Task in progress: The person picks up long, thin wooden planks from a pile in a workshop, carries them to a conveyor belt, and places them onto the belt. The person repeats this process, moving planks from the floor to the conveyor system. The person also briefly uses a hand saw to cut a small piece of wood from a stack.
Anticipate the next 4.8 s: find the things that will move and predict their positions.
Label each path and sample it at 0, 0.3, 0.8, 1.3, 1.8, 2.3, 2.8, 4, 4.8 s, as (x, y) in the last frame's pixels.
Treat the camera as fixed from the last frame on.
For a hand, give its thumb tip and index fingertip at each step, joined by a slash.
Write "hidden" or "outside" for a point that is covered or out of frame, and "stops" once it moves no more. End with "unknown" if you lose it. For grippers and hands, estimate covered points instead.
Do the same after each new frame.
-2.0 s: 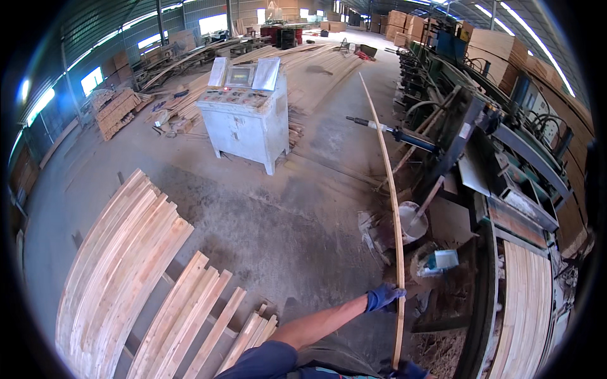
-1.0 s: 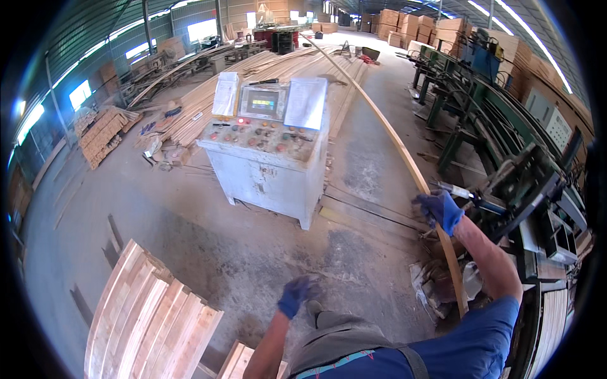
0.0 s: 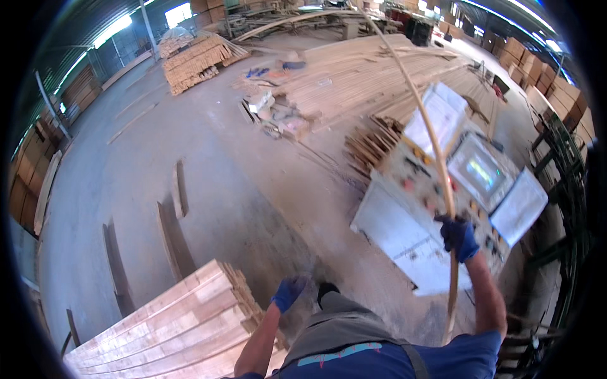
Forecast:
long thin wooden strip: (439, 161) (357, 95) (277, 69) (244, 52) (231, 48) (231, 40) (228, 33) (238, 25) (247, 23)
left hand: (302, 278)/(304, 279) (240, 257)/(245, 260) (205, 166)/(208, 169) (184, 159)/(187, 160) (175, 126)/(177, 128) (181, 103)/(183, 106) (181, 90)/(183, 93) (216, 49)/(219, 50) (228, 37)/(228, 40)
right hand: (444, 216)/(439, 219) (372, 153)/(369, 159) (283, 101)/(282, 105) (246, 72)/(247, 75) (227, 63)/(228, 65) (225, 51)/(226, 53) (220, 46)/(220, 48) (225, 38)/(225, 39) (236, 34)/(236, 35)

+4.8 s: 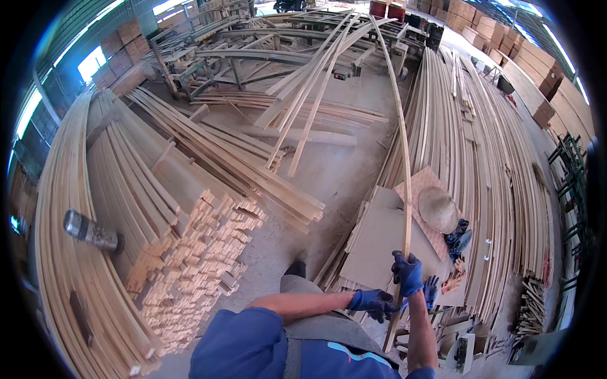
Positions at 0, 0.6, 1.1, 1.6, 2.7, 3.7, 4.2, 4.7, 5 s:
long thin wooden strip: (406, 161) (367, 114) (369, 114) (372, 125) (363, 120) (379, 105) (357, 90) (362, 75) (368, 59)
long thin wooden strip: (316, 104) (316, 104) (316, 104) (316, 104) (316, 104) (316, 104) (316, 104) (316, 104) (327, 81)
left hand: (399, 307)/(392, 312) (371, 208)/(372, 213) (375, 168)/(377, 174) (370, 202)/(372, 208) (362, 214)/(364, 220) (357, 196)/(359, 206) (362, 172)/(363, 179) (345, 151)/(348, 146) (299, 160)/(289, 156)
right hand: (398, 253)/(395, 254) (376, 212)/(390, 206) (324, 372)/outside (359, 313)/(359, 316) (351, 288)/(349, 292) (373, 179)/(367, 182) (365, 177)/(362, 186) (368, 174)/(364, 179) (374, 104)/(372, 105)

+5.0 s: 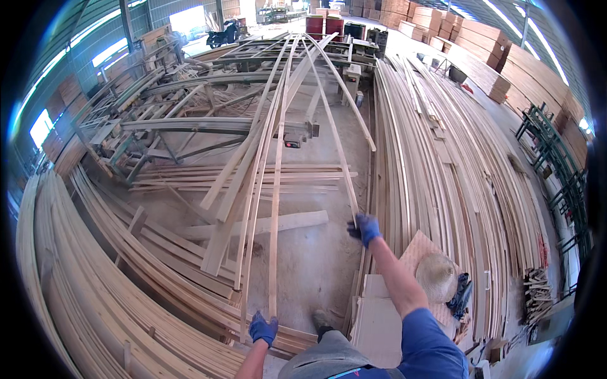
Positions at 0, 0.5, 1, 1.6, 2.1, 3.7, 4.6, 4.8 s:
long thin wooden strip: (335, 135) (335, 100) (344, 103) (344, 103) (344, 103) (344, 103) (344, 103) hidden
long thin wooden strip: (278, 171) (278, 180) (279, 200) (300, 218) (336, 276) outside outside outside
left hand: (275, 318)/(260, 312) (282, 330)/(272, 330) (277, 327)/(293, 336) (314, 356)/(328, 361) (329, 338)/(333, 338) outside unknown
right hand: (357, 214)/(354, 216) (361, 151)/(357, 151) (294, 285)/(290, 286) (305, 330)/(306, 333) outside unknown

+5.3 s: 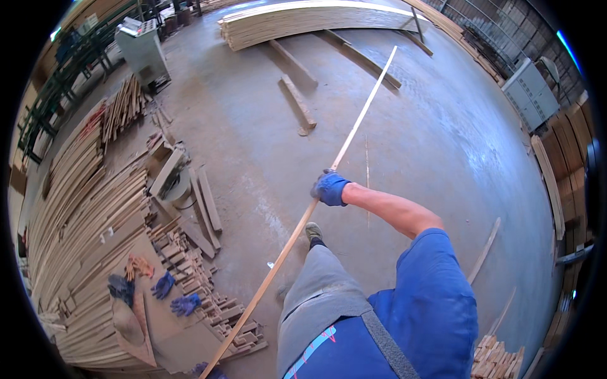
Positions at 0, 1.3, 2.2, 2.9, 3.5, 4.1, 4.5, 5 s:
long thin wooden strip: (302, 226) (213, 46) (188, 5) outside outside outside outside outside
left hand: (192, 376)/(194, 368) (138, 63)/(144, 62) (157, 2)/(161, 2) outside (163, 1)/(167, 1) outside outside (188, 3)/(186, 5)
right hand: (323, 196)/(322, 197) (298, 38)/(295, 37) (255, 2)/(254, 2) outside outside outside outside outside

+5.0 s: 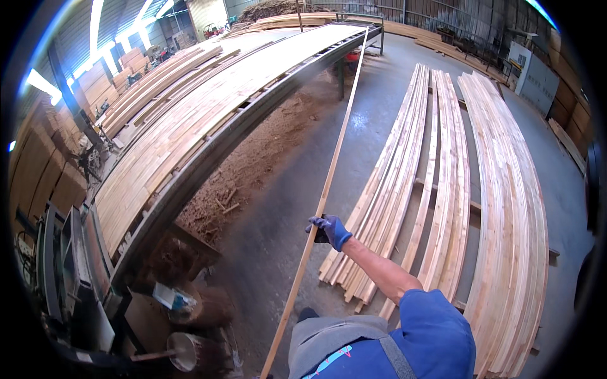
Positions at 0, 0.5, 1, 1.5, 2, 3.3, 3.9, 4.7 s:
long thin wooden strip: (322, 202) (298, 143) (304, 87) (302, 66) (312, 53) (301, 62) (284, 82) (280, 93)
left hand: outside (256, 280)/(252, 280) (273, 165)/(269, 170) (281, 116)/(277, 117) (290, 105)/(290, 106) (279, 75)/(276, 75) (267, 89)/(271, 92) (269, 92)/(270, 96)
right hand: (314, 218)/(310, 222) (277, 181)/(276, 186) (292, 111)/(292, 117) (295, 82)/(294, 87) (308, 60)/(307, 65) (306, 64)/(308, 67) (302, 67)/(303, 70) (304, 69)/(302, 73)

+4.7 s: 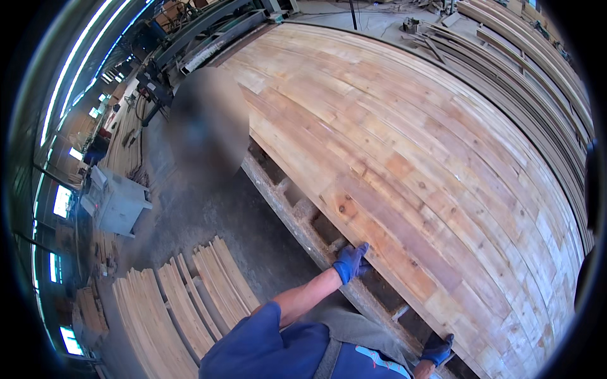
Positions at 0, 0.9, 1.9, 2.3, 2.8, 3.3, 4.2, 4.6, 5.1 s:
long thin wooden strip: (379, 267) (370, 250) (375, 247) (362, 217) (259, 170) (231, 118) (209, 119) (160, 87) (133, 101)
left hand: (367, 243)/(367, 244) (374, 245)/(376, 252) (377, 248)/(382, 256) (301, 259)/(317, 263) (200, 221)/(209, 219) (190, 272)/(194, 270) (191, 129)/(198, 126) (166, 122)/(174, 118) (140, 136)/(146, 130)
right hand: (453, 335)/(451, 327) (444, 329)/(447, 327) (445, 332)/(445, 328) (439, 331)/(443, 325) (254, 188)/(260, 187) (223, 119)/(227, 110) (207, 129)/(209, 123) (159, 95)/(158, 89) (131, 103)/(133, 98)

